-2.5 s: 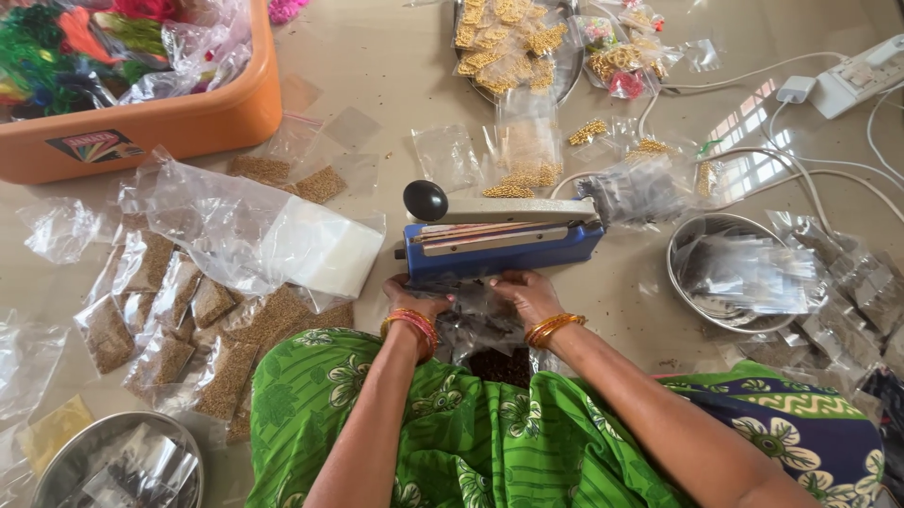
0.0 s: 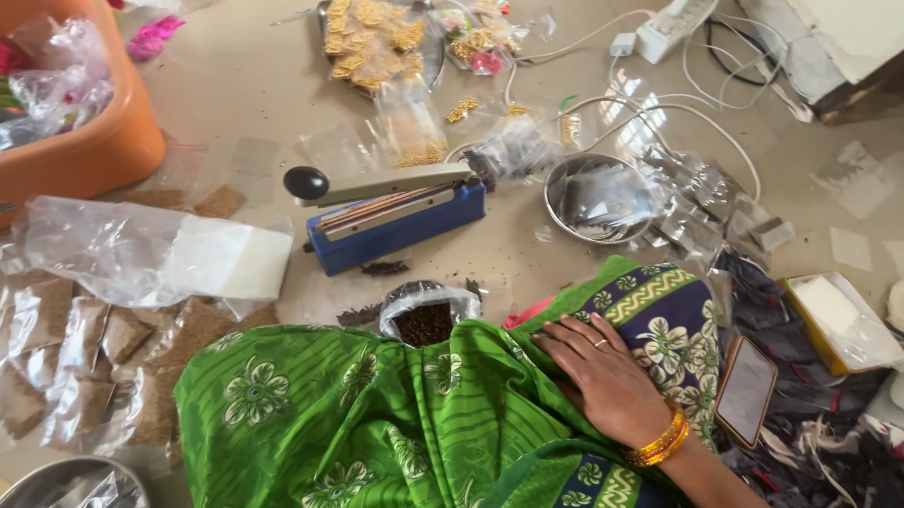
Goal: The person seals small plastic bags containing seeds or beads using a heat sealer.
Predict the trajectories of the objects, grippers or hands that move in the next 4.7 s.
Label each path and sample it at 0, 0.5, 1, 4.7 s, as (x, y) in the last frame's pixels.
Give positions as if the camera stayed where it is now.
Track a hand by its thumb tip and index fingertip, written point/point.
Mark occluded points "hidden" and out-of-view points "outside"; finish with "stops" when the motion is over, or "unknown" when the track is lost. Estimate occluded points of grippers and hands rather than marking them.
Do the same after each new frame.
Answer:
right hand: (563, 384)/(543, 338) (551, 364)/(530, 327) (538, 343)/(511, 320) (792, 315)/(845, 314)

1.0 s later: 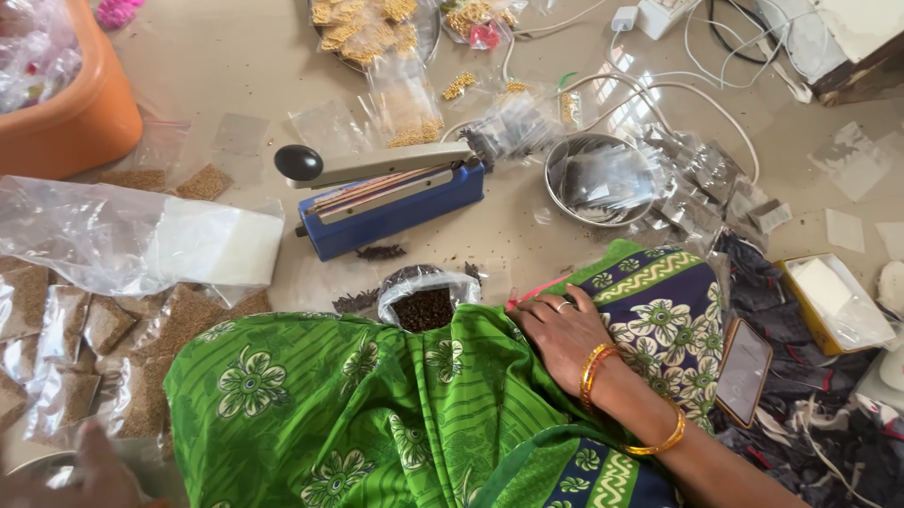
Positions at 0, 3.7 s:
left hand: (100, 418)/(35, 415) (334, 252)/(334, 239)
right hand: (543, 332)/(514, 307) (795, 301)/(848, 299)

